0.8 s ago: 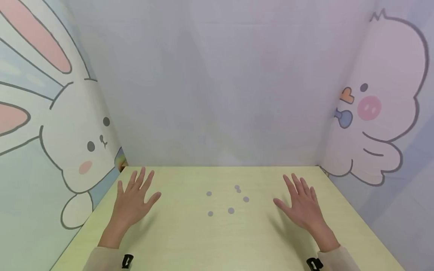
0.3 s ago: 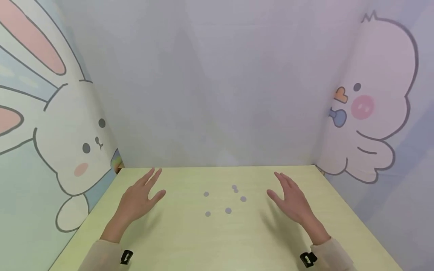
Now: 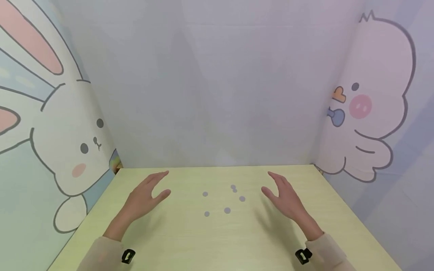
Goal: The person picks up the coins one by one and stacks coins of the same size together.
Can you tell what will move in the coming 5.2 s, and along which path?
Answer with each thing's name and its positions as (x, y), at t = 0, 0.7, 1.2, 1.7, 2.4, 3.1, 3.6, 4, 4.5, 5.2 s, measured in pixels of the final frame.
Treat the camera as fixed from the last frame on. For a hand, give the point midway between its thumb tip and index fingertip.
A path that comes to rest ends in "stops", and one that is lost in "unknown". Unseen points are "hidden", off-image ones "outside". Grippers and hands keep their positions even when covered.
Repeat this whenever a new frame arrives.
left hand: (166, 184) (181, 193) (190, 202) (194, 209) (198, 215) (202, 217) (204, 217) (204, 217) (204, 218) (200, 219)
right hand: (268, 182) (255, 185) (239, 194) (226, 205) (215, 217) (211, 217) (208, 217) (207, 217) (206, 217) (200, 220)

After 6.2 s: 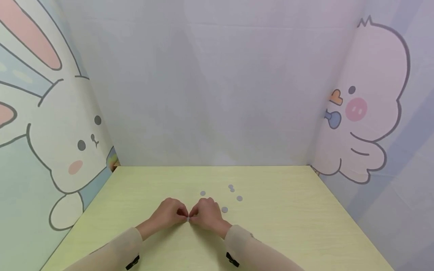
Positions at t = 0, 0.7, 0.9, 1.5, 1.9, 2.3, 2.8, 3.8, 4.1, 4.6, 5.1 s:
small silver coin: (189, 219) (185, 219) (184, 219) (183, 222) stops
left hand: (187, 221) (182, 222) (181, 222) (180, 224) (178, 226) stops
right hand: (187, 221) (183, 222) (183, 222) (182, 224) (181, 225) (180, 227) (188, 215) (233, 188) (236, 188) (234, 191) (233, 192)

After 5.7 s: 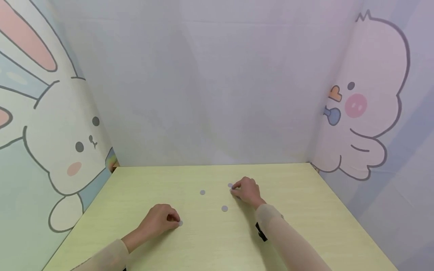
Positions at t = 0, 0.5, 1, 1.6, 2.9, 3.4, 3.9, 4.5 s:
small silver coin: (232, 189) (231, 190) (230, 191) (224, 196) (195, 211) (186, 218) (183, 220) (181, 222)
right hand: (232, 193) (232, 193) (232, 195) (224, 196) (194, 213) (185, 221) (182, 224) (180, 225)

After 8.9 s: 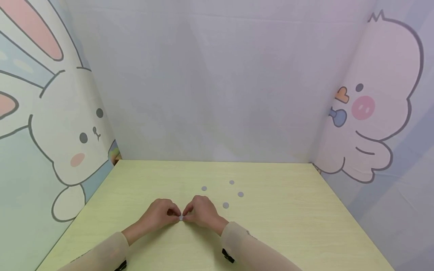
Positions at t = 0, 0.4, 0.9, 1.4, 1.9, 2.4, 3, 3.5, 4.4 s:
right hand: (181, 221) (181, 221) (181, 221) (181, 222) (181, 222) (184, 220) (193, 211) (202, 202) (207, 191)

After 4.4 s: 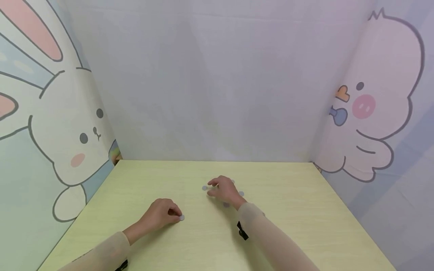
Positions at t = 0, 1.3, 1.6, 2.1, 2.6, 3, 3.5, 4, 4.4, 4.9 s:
medium silver coin: (204, 188) (205, 188) (205, 188) (204, 188) (206, 193) (207, 199) (208, 205) (208, 211) (208, 214) (209, 216)
right hand: (207, 191) (203, 191) (203, 192) (203, 191) (204, 195) (206, 201) (206, 208) (207, 214) (208, 217) (208, 219)

